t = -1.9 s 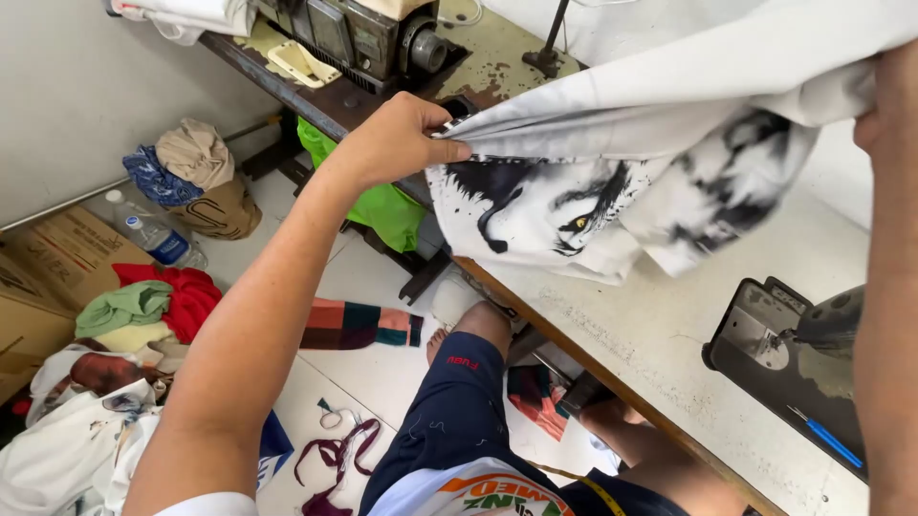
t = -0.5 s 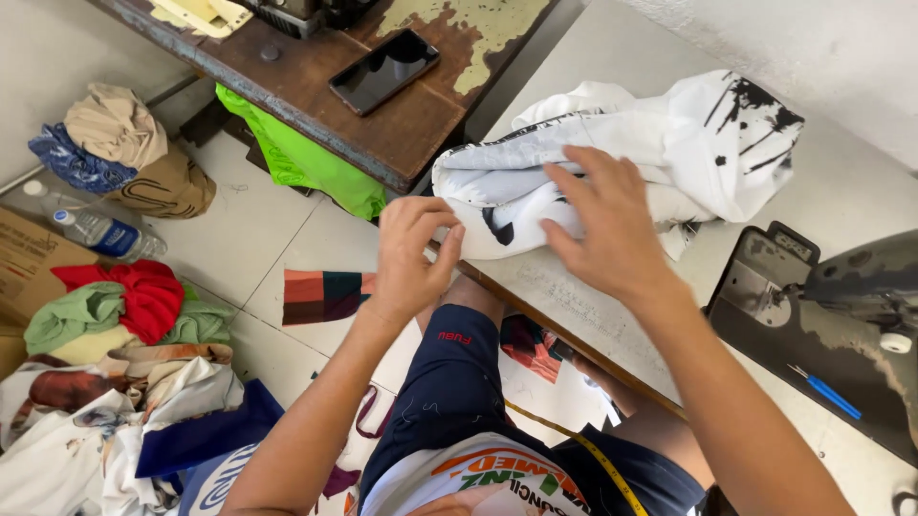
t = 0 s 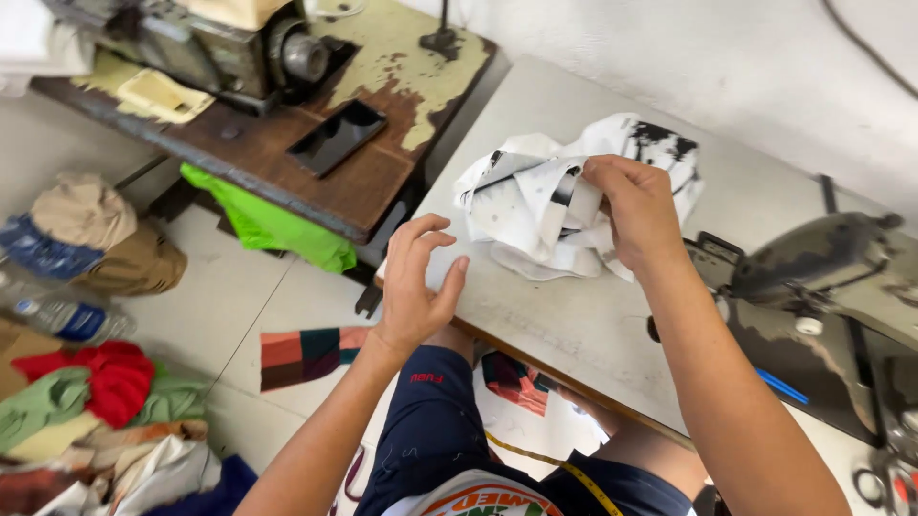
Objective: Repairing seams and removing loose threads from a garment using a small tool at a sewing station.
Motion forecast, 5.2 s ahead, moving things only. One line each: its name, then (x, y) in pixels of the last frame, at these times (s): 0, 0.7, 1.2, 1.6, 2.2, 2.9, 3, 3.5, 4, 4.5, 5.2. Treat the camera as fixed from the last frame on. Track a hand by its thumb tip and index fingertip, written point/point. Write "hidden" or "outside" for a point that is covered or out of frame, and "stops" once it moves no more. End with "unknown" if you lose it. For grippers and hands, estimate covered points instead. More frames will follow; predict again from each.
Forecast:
white garment with black print: (574, 198) (605, 207) (667, 205) (654, 216) (630, 233) (607, 238) (600, 237) (616, 209) (617, 199) stops
blue seam ripper: (779, 386) (779, 386) (779, 386) (779, 386) (779, 386) (779, 386) (751, 362) (607, 243) (608, 254) stops
left hand: (465, 260)/(451, 242) (589, 111)/(630, 91) (583, 88)/(582, 86) (568, 81)/(567, 93) (532, 151)/(539, 170) (592, 235)/(591, 238) (587, 228)/(586, 228) (596, 214)/(600, 216) (584, 202)/(588, 210) stops
right hand: (583, 172)/(576, 167) (649, 152)/(639, 137) outside/(906, 110) (908, 116)/(882, 126) (824, 159)/(802, 168) (746, 365)/(738, 360) (771, 386)/(789, 359) (621, 239)/(610, 229) (604, 224)/(598, 216) stops

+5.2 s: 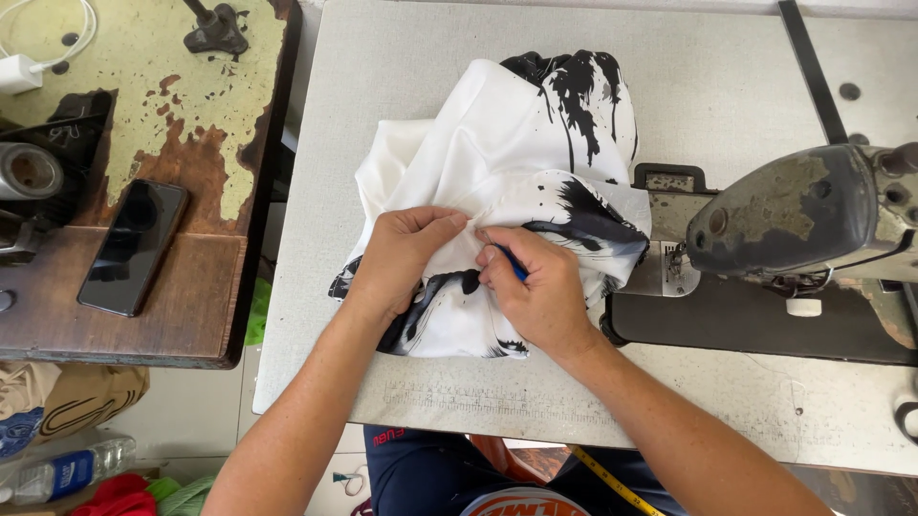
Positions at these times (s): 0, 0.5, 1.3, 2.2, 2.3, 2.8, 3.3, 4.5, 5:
blue seam ripper: (514, 264) (513, 264) (520, 262) (522, 274) (520, 272) (510, 281) stops
left hand: (461, 217)/(467, 219) (462, 216)/(467, 219) (470, 220)/(476, 227) (454, 231)/(460, 239) (451, 234)/(457, 239) (463, 239)/(469, 241) stops
right hand: (489, 249)/(474, 238) (489, 248)/(474, 238) (495, 238)/(487, 236) (497, 255)/(485, 257) (494, 254)/(482, 256) (483, 260)/(468, 261) stops

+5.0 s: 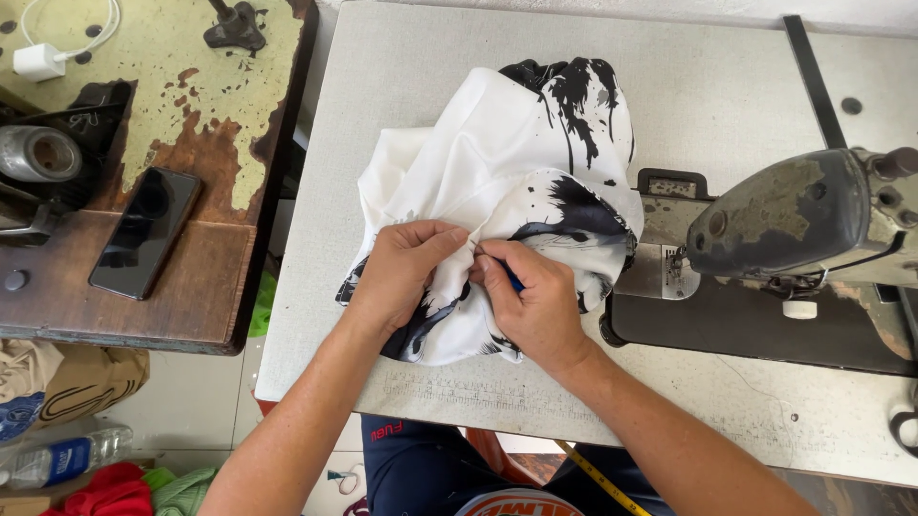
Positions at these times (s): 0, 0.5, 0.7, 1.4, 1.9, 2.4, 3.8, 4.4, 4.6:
white garment with black print: (498, 201) (497, 203) (494, 215) (503, 262) (505, 267) (508, 286) (505, 303) stops
blue seam ripper: (514, 280) (528, 314) (534, 328) (555, 376) (558, 389) (616, 443) (615, 475) (614, 469) (620, 467)
left hand: (467, 236)/(472, 238) (471, 241)/(477, 250) (468, 238)/(479, 248) (503, 383)/(507, 375) (510, 391)/(515, 401) (563, 451)/(564, 455) (557, 467)/(562, 476) (541, 465)/(550, 472) (563, 482)/(565, 475)
right hand: (483, 255)/(470, 253) (510, 239)/(501, 239) (538, 239)/(532, 236) (509, 387)/(524, 394) (525, 388)/(527, 400) (583, 437)/(574, 459) (573, 467)/(566, 461) (583, 461)/(575, 474) (588, 456)/(576, 466)

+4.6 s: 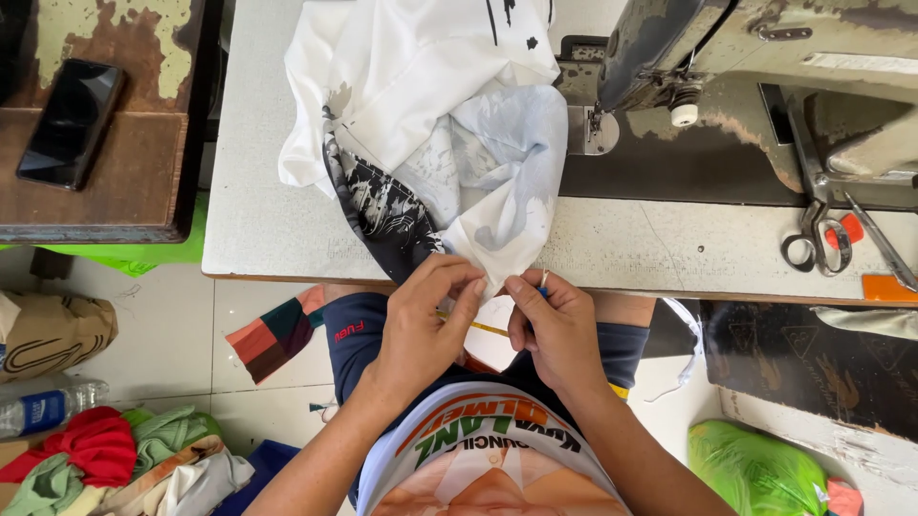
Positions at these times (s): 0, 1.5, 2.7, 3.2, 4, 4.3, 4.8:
white garment with black print: (427, 132) (439, 132) (423, 88) (402, 61) (408, 43) (404, 40) (406, 50)
blue seam ripper: (544, 290) (538, 301) (686, 204) stops
left hand: (481, 279)/(484, 276) (494, 275)/(497, 278) (440, 202)/(455, 209) (340, 55)/(353, 71) (391, 32)/(396, 24) (408, 45)/(406, 39) (382, 21)/(385, 13)
right hand: (513, 278)/(504, 290) (514, 293)/(515, 302) (521, 232)/(528, 171) (407, 60)/(402, 62) (433, 58)/(427, 60) (427, 60)/(424, 59) (424, 66)/(424, 59)

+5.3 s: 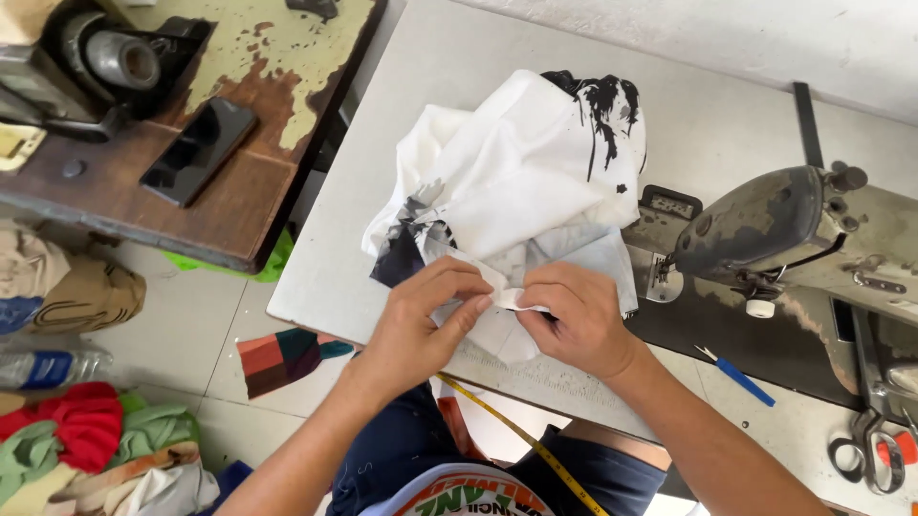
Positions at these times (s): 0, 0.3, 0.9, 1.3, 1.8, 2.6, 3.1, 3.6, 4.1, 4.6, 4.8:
white garment with black print: (514, 204) (521, 223) (522, 212) (533, 220) (531, 219) stops
left hand: (489, 295)/(494, 292) (502, 326)/(507, 324) (521, 364)/(521, 373) (499, 313)/(508, 309) (509, 319)/(516, 313) (470, 297)/(478, 295) (495, 318)/(508, 308) (500, 324)/(507, 323) (494, 308)/(503, 312) (486, 330)/(489, 337) (444, 304)/(448, 299)
right hand: (514, 293)/(518, 300) (508, 314)/(512, 316) (505, 302)/(505, 297) (516, 303)/(521, 303) (515, 306)/(517, 312) (525, 287)/(528, 288) (518, 306)/(519, 312) (509, 311)/(520, 322) (515, 306)/(524, 320) (505, 313)/(516, 321) (516, 309)/(527, 316)

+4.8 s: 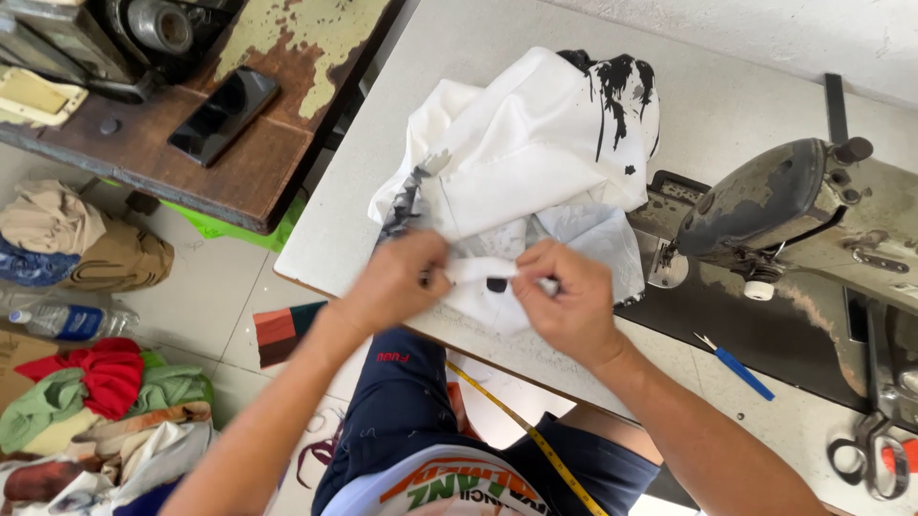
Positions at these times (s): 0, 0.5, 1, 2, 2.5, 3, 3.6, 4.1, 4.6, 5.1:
white garment with black print: (524, 186) (523, 187) (519, 190) (531, 193) (514, 187) (509, 195) (509, 192) (498, 187) stops
left hand: (441, 268)/(445, 264) (476, 256)/(488, 248) (455, 243)/(482, 231) (427, 205)/(430, 215) (472, 260)/(475, 260) (451, 307)/(456, 291) (428, 268)/(430, 270) (452, 314)/(456, 299) (455, 325)/(451, 326) (457, 314)/(460, 310)
right hand: (509, 275)/(519, 282) (511, 265)/(502, 259) (507, 271)/(496, 261) (525, 273)/(520, 274) (478, 283)/(487, 243) (490, 287)/(494, 302) (492, 292)/(497, 311) (490, 296)/(498, 316) (481, 304)/(487, 314) (473, 316)/(480, 326)

